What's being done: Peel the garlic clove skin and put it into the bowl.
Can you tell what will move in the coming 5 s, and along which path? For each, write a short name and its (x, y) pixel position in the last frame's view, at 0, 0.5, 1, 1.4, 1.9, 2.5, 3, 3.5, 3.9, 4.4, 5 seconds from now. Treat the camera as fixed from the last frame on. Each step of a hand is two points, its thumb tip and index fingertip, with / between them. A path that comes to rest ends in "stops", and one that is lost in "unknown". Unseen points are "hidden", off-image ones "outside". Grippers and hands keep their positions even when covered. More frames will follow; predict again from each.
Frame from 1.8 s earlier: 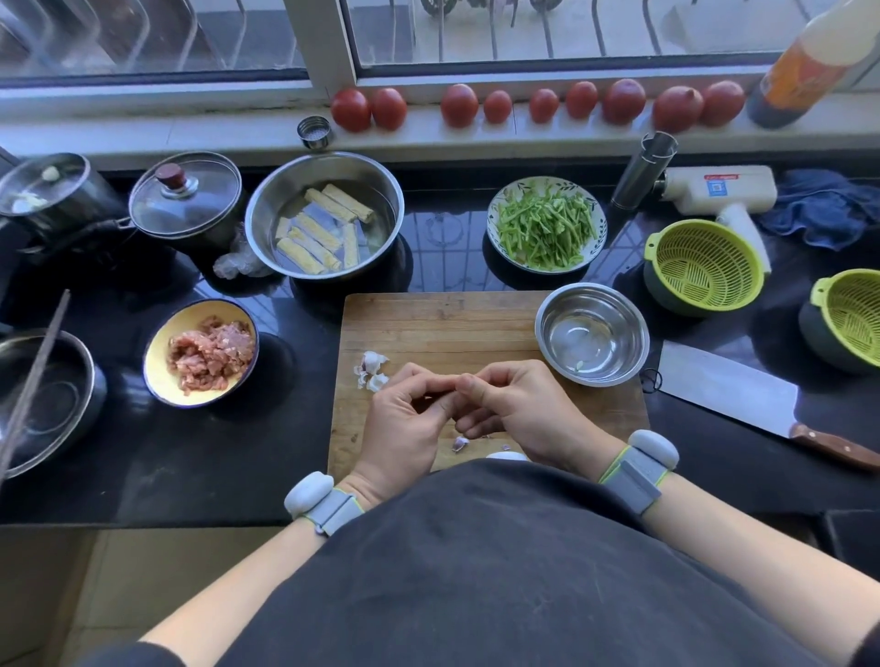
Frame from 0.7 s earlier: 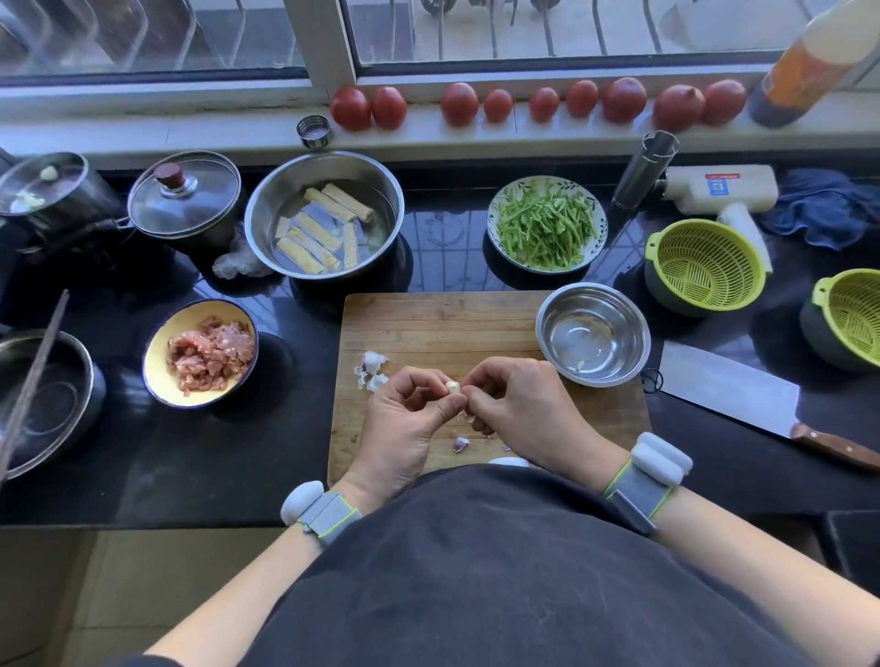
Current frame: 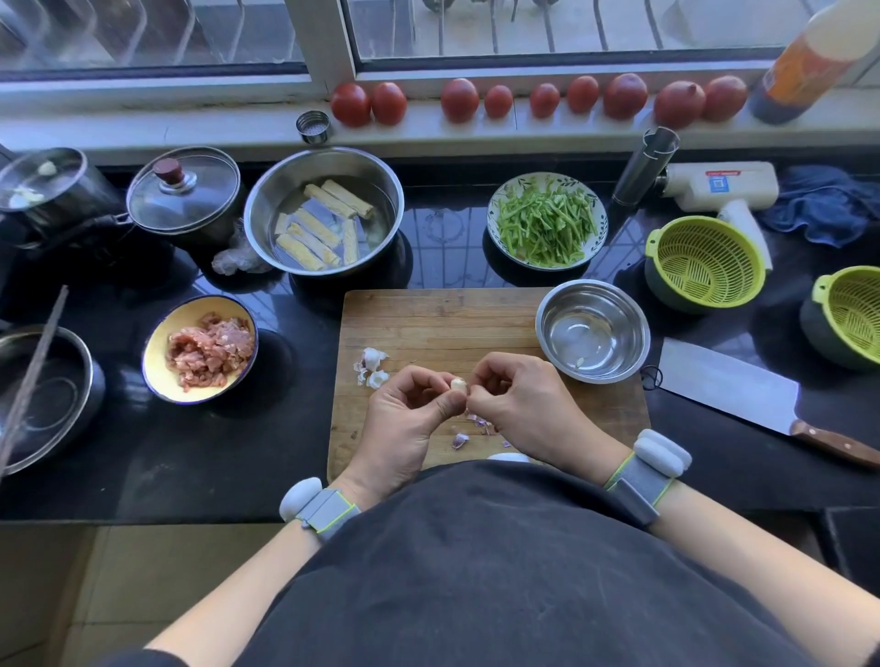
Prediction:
left hand: (474, 397)/(449, 392) (454, 389)/(452, 371) (464, 399)/(458, 383) (468, 399)/(463, 383) (464, 398)/(457, 382) (467, 398)/(463, 385) (455, 386)/(455, 373) (459, 396)/(459, 380) (464, 401)/(456, 397) (466, 405)/(458, 402) (454, 388)/(454, 379)
right hand: (465, 390)/(476, 400) (469, 379)/(467, 389) (464, 386)/(463, 390) (469, 388)/(473, 396) (464, 387)/(466, 393) (467, 389)/(478, 396) (478, 387)/(484, 396) (485, 392)/(474, 394) (473, 391)/(471, 398) (475, 395)/(484, 400) (483, 394)/(490, 399)

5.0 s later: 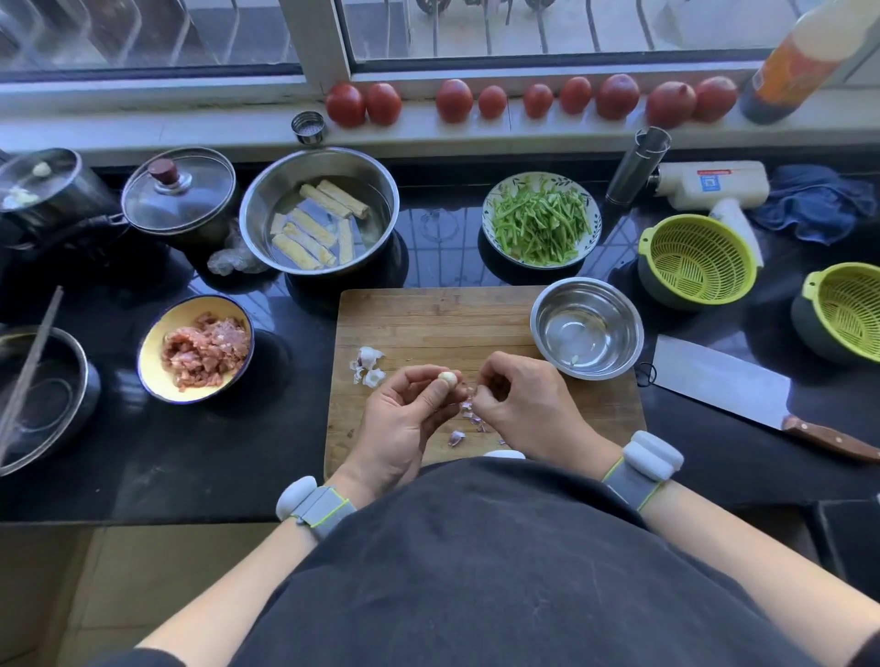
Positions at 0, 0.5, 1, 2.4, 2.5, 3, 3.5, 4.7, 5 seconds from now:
garlic clove: (448, 378) (448, 387) (460, 385) (440, 370) (439, 372) (450, 370) (447, 369) (469, 356) (465, 363)
left hand: (449, 384)/(449, 376) (448, 394)/(452, 380) (463, 390)/(462, 377) (439, 371)/(454, 360) (434, 371)/(451, 364) (446, 362)/(468, 363) (437, 362)/(457, 336) (459, 362)/(465, 360) (458, 364)/(465, 366)
right hand: (478, 391)/(485, 396) (509, 394)/(487, 395) (464, 382)/(467, 396) (467, 369)/(472, 374) (450, 385)/(456, 378) (449, 384)/(438, 358) (449, 376)/(439, 359) (468, 370)/(464, 347) (462, 378)/(459, 354)

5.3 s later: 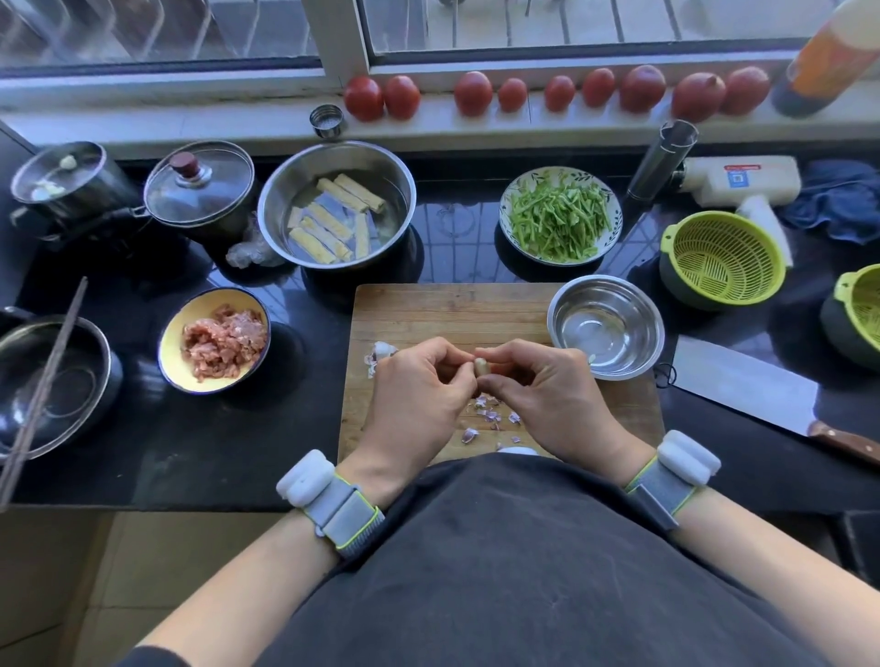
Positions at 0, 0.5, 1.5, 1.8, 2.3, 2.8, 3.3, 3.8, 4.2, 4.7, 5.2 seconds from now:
garlic clove: (480, 366) (489, 360) (479, 378) (479, 378) (485, 368) (513, 369) (501, 386) (476, 377) (480, 369) stops
left hand: (471, 365)/(476, 371) (471, 363)/(479, 365) (471, 372)/(463, 383) (472, 372)/(464, 386) (465, 371)/(470, 378) (456, 376)/(444, 413) (493, 391)/(500, 376) (479, 376)/(474, 369) (479, 369)/(477, 373) (472, 367)/(478, 369) (470, 360)/(476, 374)
right hand: (478, 380)/(475, 355) (484, 377)/(483, 355) (474, 389)/(480, 377) (475, 389)/(477, 376) (482, 383)/(479, 363) (508, 377)/(504, 365) (508, 383)/(502, 390) (492, 386)/(490, 387) (490, 376)/(483, 368) (482, 377)/(486, 375) (483, 389)/(488, 379)

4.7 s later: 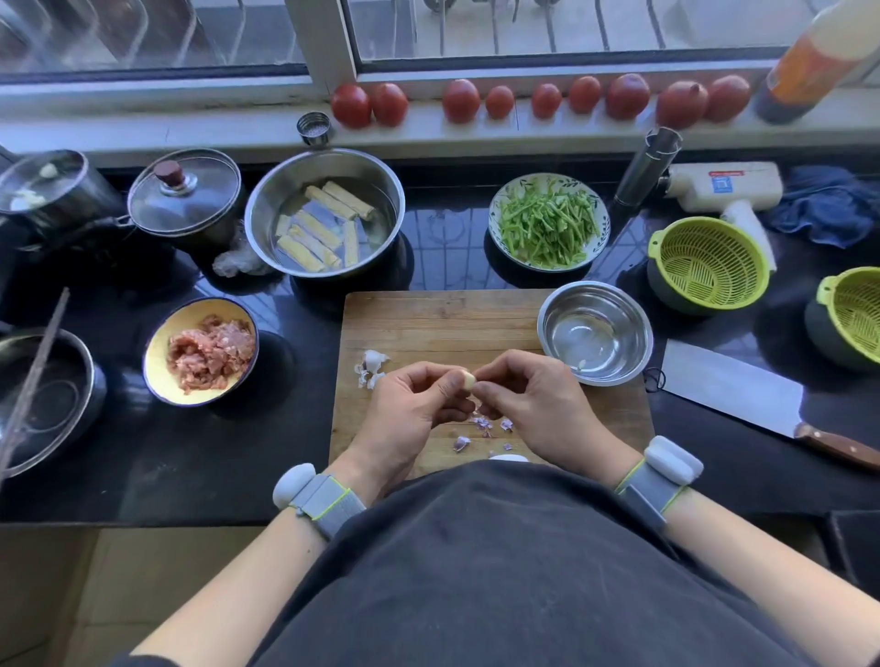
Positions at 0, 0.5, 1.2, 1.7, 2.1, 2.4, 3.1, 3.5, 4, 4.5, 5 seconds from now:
left hand: (463, 377)/(468, 378) (460, 370)/(467, 384) (455, 369)/(470, 371) (458, 370)/(472, 376) (456, 369)/(471, 372) (458, 371)/(474, 374) (468, 388)/(465, 374) (470, 392)/(462, 381) (478, 388)/(475, 376) (468, 379)/(472, 371) (447, 367)/(453, 362)
right hand: (473, 387)/(476, 384) (474, 398)/(479, 389) (472, 395)/(476, 385) (476, 387)/(478, 383) (476, 388)/(479, 380) (478, 389)/(478, 384) (481, 378)/(478, 379) (483, 381)/(482, 387) (487, 383)/(498, 390) (486, 383)/(489, 389) (495, 382)/(501, 390)

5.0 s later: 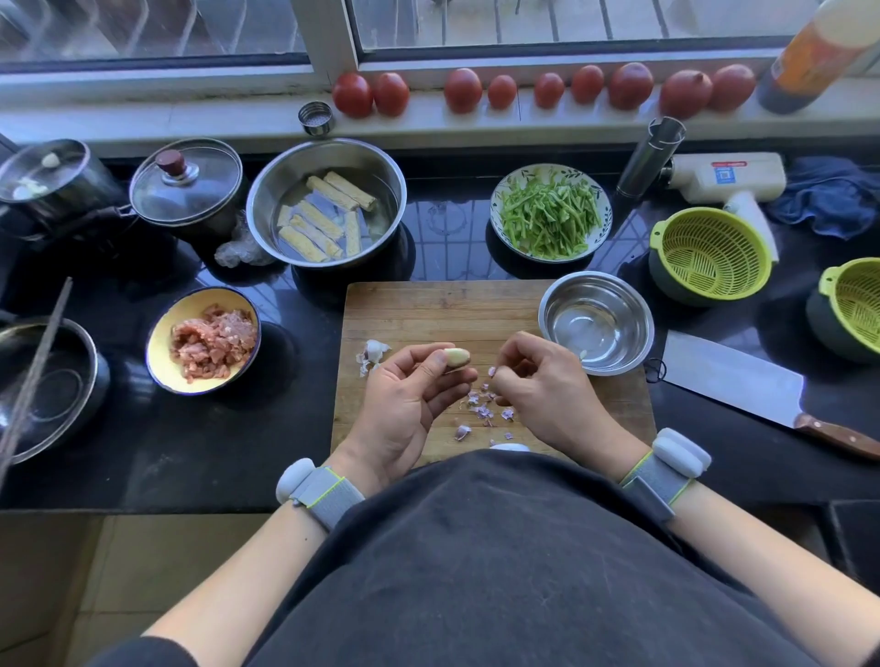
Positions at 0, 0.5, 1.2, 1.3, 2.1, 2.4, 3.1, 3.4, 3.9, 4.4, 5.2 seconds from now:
garlic clove: (457, 356) (461, 376) (473, 379) (475, 378) (463, 375) (462, 376) (465, 370) (459, 370) (457, 372) (465, 376) (471, 381)
left hand: (448, 354)/(454, 349) (455, 372)/(460, 367) (474, 381)/(470, 379) (475, 380)/(471, 379) (454, 372)/(467, 363) (453, 374)/(464, 361) (468, 372)/(468, 359) (464, 373)/(463, 356) (463, 379)/(458, 361) (473, 384)/(465, 371) (474, 388)/(481, 372)
right hand: (496, 369)/(502, 377) (490, 378)/(486, 388) (484, 383)/(486, 391) (481, 383)/(489, 391) (493, 379)/(490, 387) (492, 377)/(484, 381) (478, 374)/(477, 386) (481, 372)/(478, 383) (488, 379)/(483, 364) (477, 381)/(473, 383) (481, 379)/(479, 387)

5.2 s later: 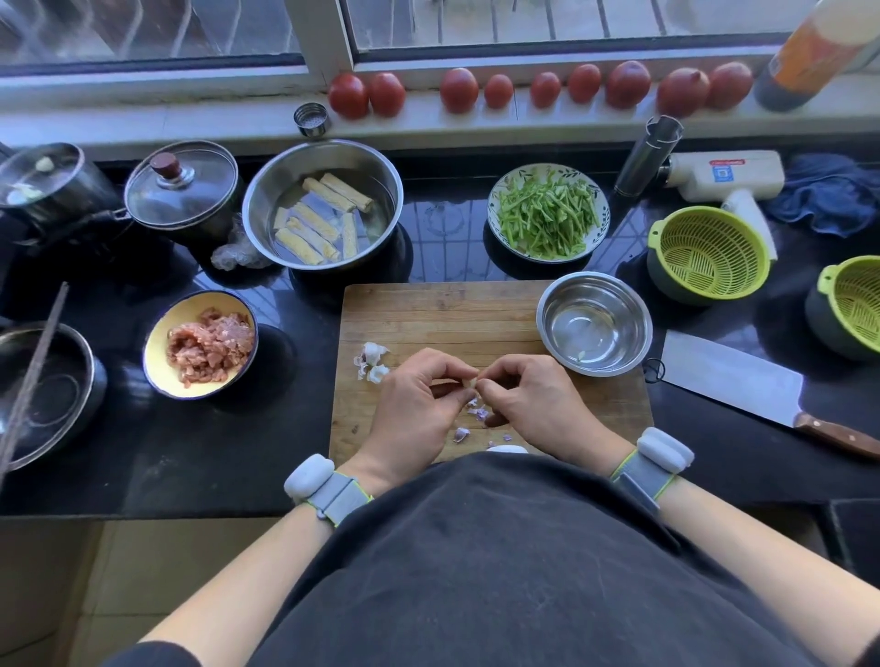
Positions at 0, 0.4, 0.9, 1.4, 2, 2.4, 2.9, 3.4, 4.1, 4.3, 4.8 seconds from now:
garlic clove: (469, 384) (468, 379) (461, 378) (451, 381) (458, 383) (457, 383) (448, 381) (456, 381) (465, 380) (461, 378) (458, 373)
left hand: (472, 392)/(478, 376) (472, 383)/(474, 365) (456, 381)/(463, 365) (458, 381)/(454, 365) (459, 393)/(462, 369) (457, 390)/(465, 372) (446, 389)/(449, 363) (456, 393)/(455, 365) (465, 387)/(469, 365) (466, 382)/(470, 363) (464, 378)/(458, 359)
right hand: (479, 382)/(477, 390) (481, 385)/(482, 394) (484, 387)/(484, 395) (492, 378)/(493, 389) (461, 382)/(466, 394) (467, 385)/(473, 400) (492, 378)/(502, 400) (484, 377)/(479, 383) (478, 381)/(478, 389) (480, 381)/(479, 390) (475, 379)/(473, 384)

